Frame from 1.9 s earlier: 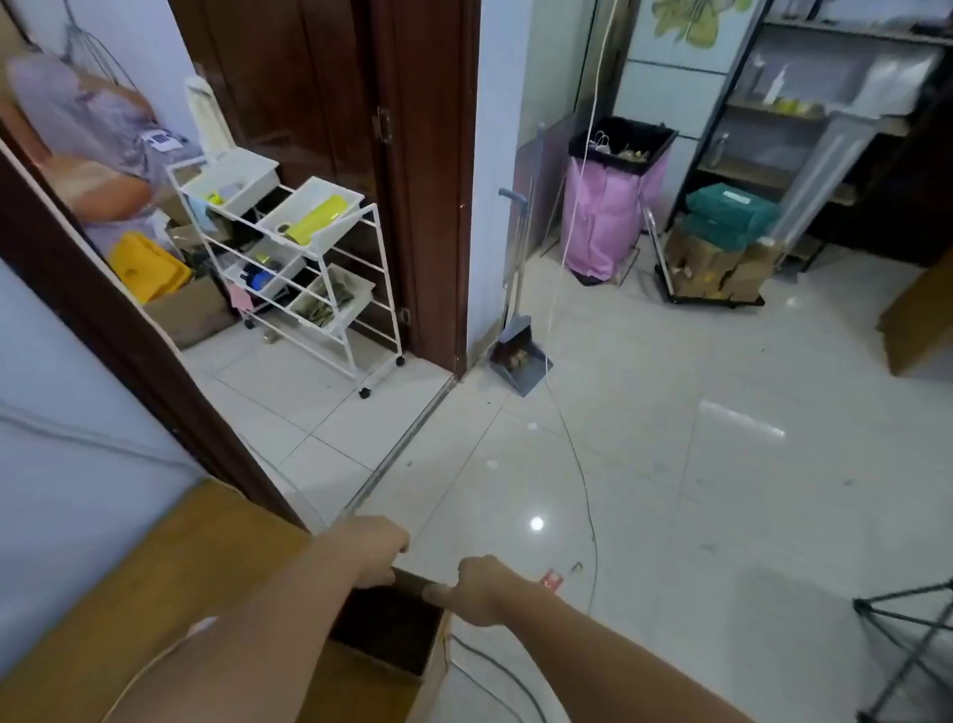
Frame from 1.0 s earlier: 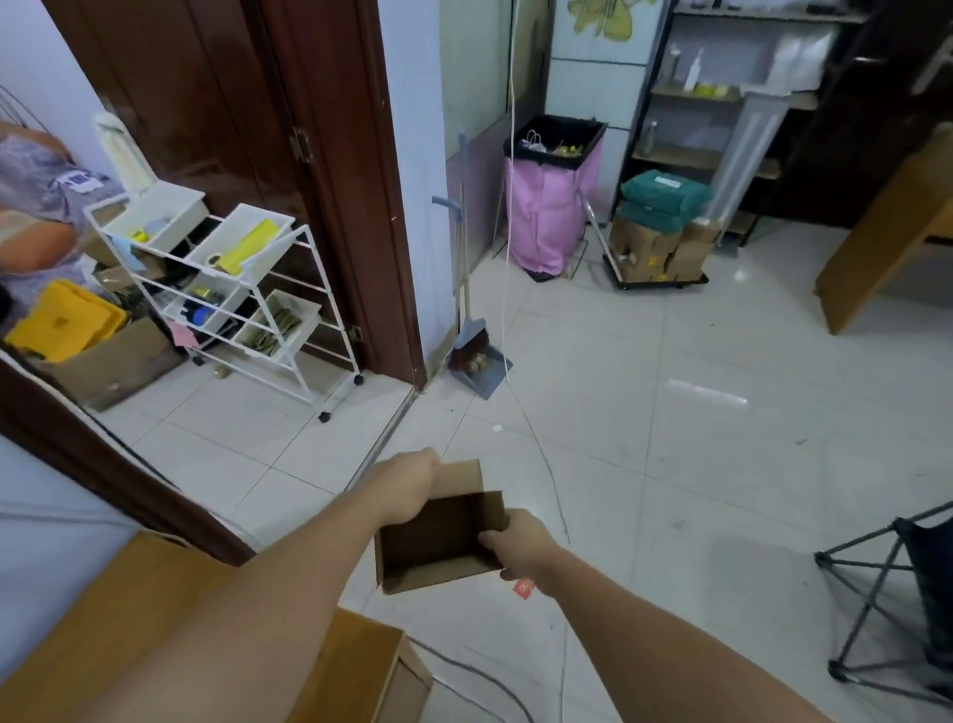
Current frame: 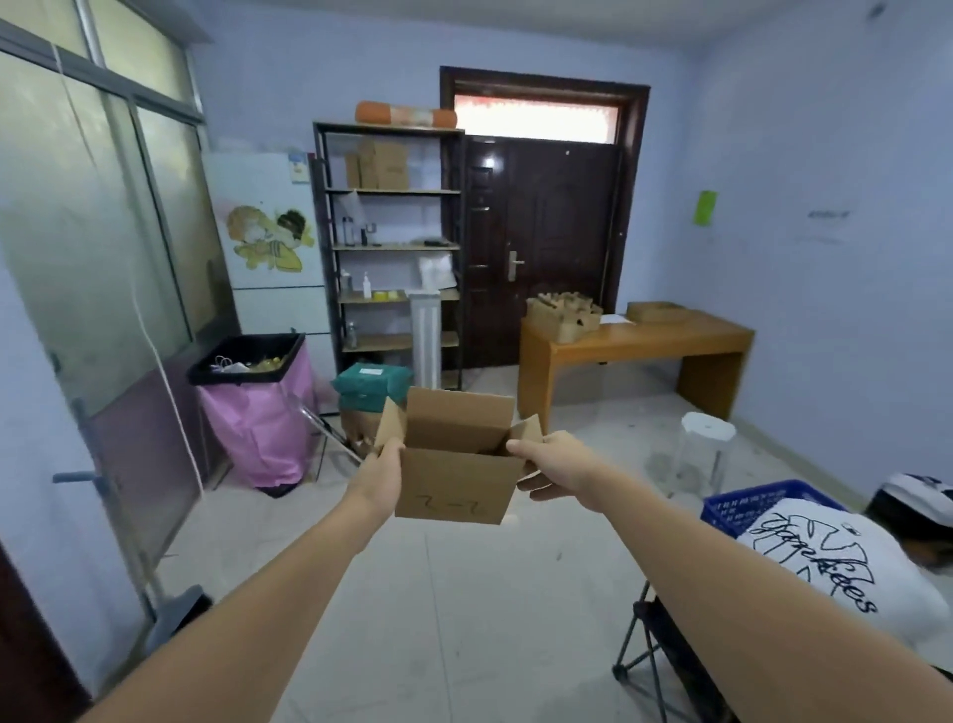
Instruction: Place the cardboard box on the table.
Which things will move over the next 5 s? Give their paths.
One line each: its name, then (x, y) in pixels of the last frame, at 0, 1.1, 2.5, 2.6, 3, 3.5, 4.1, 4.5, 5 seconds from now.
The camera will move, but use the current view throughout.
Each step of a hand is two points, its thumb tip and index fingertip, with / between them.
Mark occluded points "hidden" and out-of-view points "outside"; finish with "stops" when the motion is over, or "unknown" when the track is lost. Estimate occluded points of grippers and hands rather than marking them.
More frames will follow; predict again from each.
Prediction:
small cardboard box marked 2-2: (459, 459) (546, 316) (624, 291) (630, 289) (656, 288) (647, 283) (632, 288) (629, 306) (629, 314)
left hand: (393, 440)/(402, 456) (513, 301)/(519, 311) (605, 283)/(607, 290) (612, 281)/(613, 291) (639, 280)/(642, 287) (632, 279)/(635, 282) (622, 290)/(622, 289) (620, 307)/(621, 308) (620, 314)/(619, 317)
right hand: (509, 442)/(512, 459) (574, 301)/(573, 309) (641, 285)/(640, 287) (647, 284)/(644, 284) (673, 283)/(670, 286) (661, 281)/(658, 283) (643, 286)/(643, 291) (641, 304)/(639, 308) (641, 311)/(641, 316)

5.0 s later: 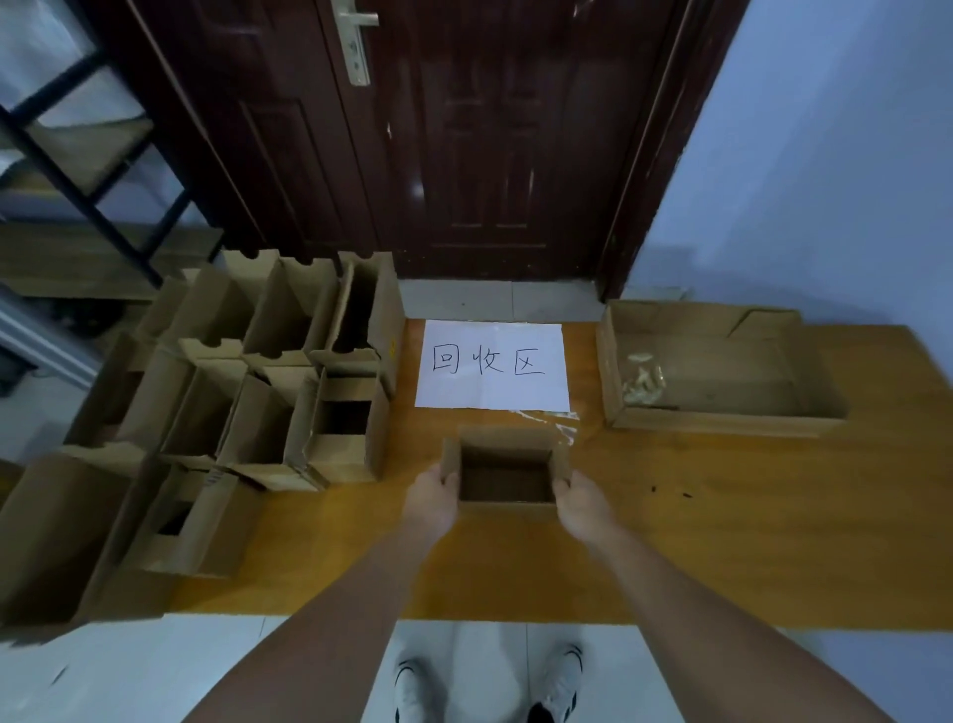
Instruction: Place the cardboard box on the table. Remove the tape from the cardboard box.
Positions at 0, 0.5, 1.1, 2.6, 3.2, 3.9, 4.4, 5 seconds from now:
small cardboard box marked 2-2: (506, 471) (507, 473) (502, 469) (506, 475) (511, 493) (516, 505) stops
left hand: (453, 472)/(457, 472) (464, 474)/(454, 442) (483, 484)/(488, 473) (490, 475)/(474, 444) (481, 486)/(479, 458) (490, 500)/(488, 465) (495, 495)/(491, 459) (493, 505)/(488, 462)
right hand: (562, 479)/(569, 474) (544, 463)/(558, 436) (515, 500)/(530, 451) (523, 492)/(526, 463) (532, 492)/(529, 466) (543, 502)/(541, 477) (550, 500)/(550, 473) (549, 498)/(550, 469)

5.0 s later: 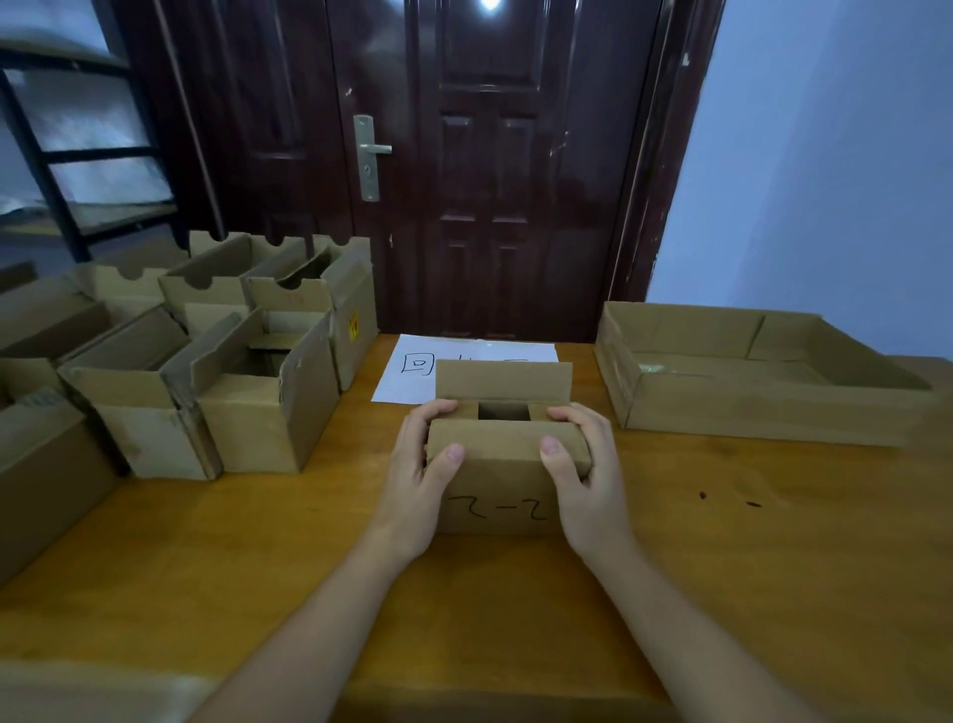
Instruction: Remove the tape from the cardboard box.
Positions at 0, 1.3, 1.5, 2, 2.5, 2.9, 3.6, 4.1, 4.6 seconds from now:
small cardboard box marked 2-2: (505, 455) (505, 463) (505, 459) (506, 465) (508, 462) (513, 455) (543, 390) (510, 448) (509, 532)
left hand: (460, 440)/(457, 402) (468, 445)/(452, 404) (462, 432)/(463, 403) (502, 446)/(472, 413) (402, 408)/(410, 372) (457, 495)/(433, 416) (485, 391)/(456, 365) (441, 394)/(422, 402) (463, 468)/(457, 417)
right hand: (548, 439)/(546, 412) (543, 446)/(550, 411) (534, 454)/(546, 406) (586, 489)/(536, 438) (573, 477)/(603, 415) (563, 531)/(599, 442) (635, 323)/(604, 361) (588, 398)/(583, 414) (576, 457)/(601, 472)

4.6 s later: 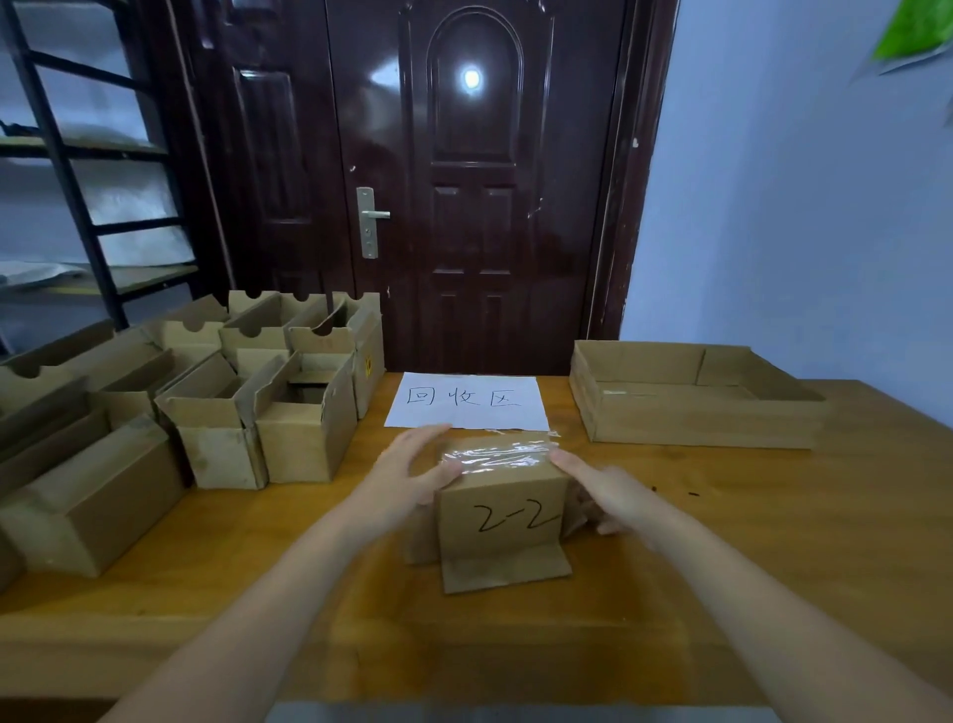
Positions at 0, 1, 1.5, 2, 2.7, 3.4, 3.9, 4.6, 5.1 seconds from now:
left hand: (465, 458)/(459, 425) (517, 513)/(508, 469) (514, 508)/(507, 486) (519, 498)/(505, 486) (501, 511)/(509, 494) (505, 507)/(513, 488) (502, 504)/(503, 493) (508, 499)/(512, 479) (508, 497)/(508, 488)
right hand: (547, 450)/(571, 470) (522, 515)/(507, 453) (522, 520)/(513, 467) (519, 525)/(519, 470) (528, 522)/(519, 504) (520, 521)/(518, 507) (516, 511)/(514, 494) (514, 512)/(512, 491) (522, 510)/(515, 481)

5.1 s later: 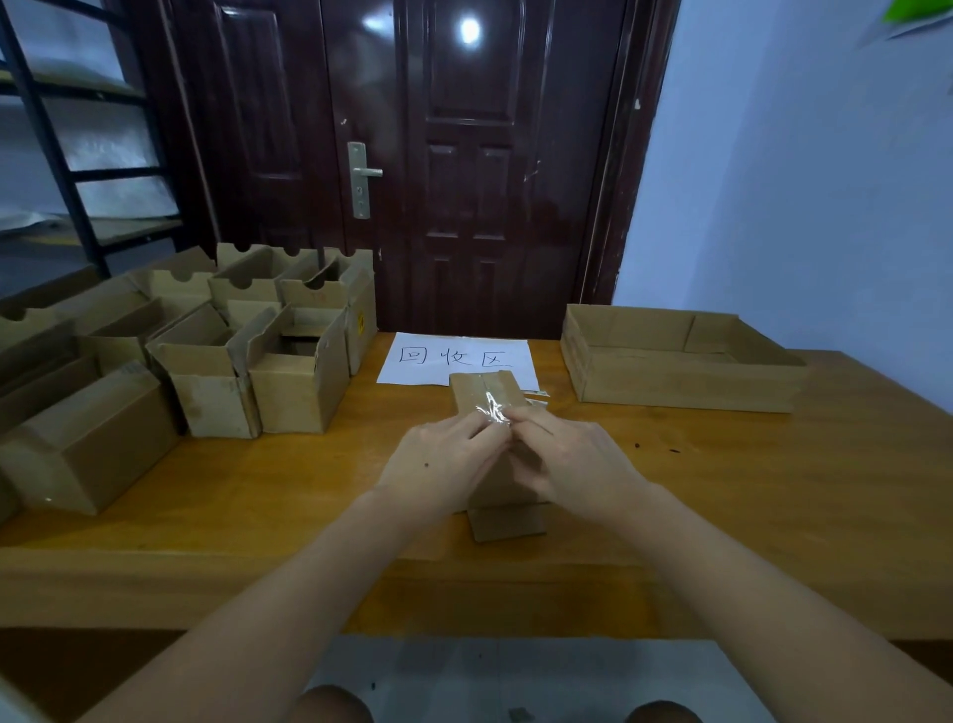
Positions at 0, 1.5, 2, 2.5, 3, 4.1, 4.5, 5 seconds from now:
small cardboard box marked 2-2: (500, 455) (498, 459) (498, 459) (500, 459) (489, 477) (497, 503) (511, 505) (518, 504)
left hand: (498, 445)/(498, 437) (494, 417)/(500, 387) (490, 409)/(497, 400) (496, 426)/(510, 408) (499, 449)/(512, 406) (520, 417)/(493, 397) (522, 405)/(520, 404) (532, 423)/(523, 405)
right hand: (511, 457)/(505, 431) (520, 420)/(521, 422) (513, 420)/(501, 424) (518, 409)/(507, 402) (512, 429)/(505, 424) (505, 403)/(514, 393) (522, 405)/(522, 405) (531, 416)/(524, 417)

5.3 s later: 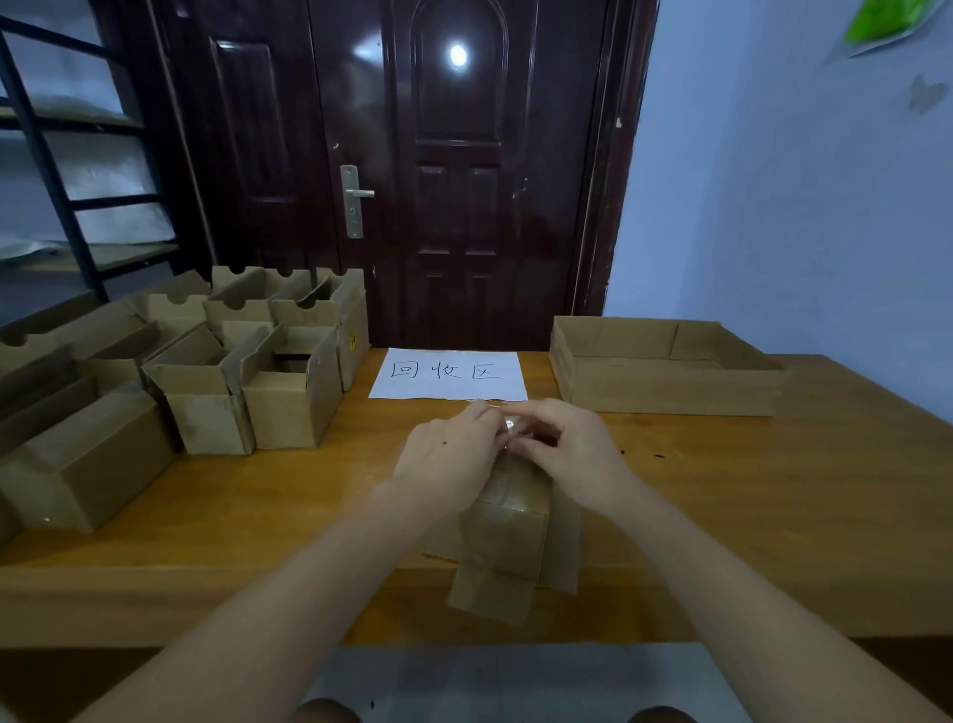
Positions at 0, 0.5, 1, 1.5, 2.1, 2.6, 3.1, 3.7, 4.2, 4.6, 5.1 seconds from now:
small cardboard box marked 2-2: (503, 510) (512, 511) (519, 509) (521, 501) (506, 491) (503, 488) (505, 486) stops
left hand: (506, 429)/(495, 426) (527, 444)/(512, 429) (517, 434)/(517, 418) (518, 436)/(514, 440) (510, 448)/(497, 449) (509, 446)/(497, 451) (513, 458)/(505, 455) (512, 471)/(503, 463) (505, 477)/(503, 468) (507, 473)/(495, 473) (523, 493)/(506, 452)
right hand: (511, 447)/(500, 409) (516, 424)/(519, 432) (528, 448)/(515, 441) (524, 452)/(522, 446) (512, 459)/(512, 450) (519, 459)/(513, 449) (521, 470)/(514, 464) (528, 479)/(520, 472) (518, 492)/(512, 481) (524, 498)/(525, 505) (516, 488)/(515, 490)

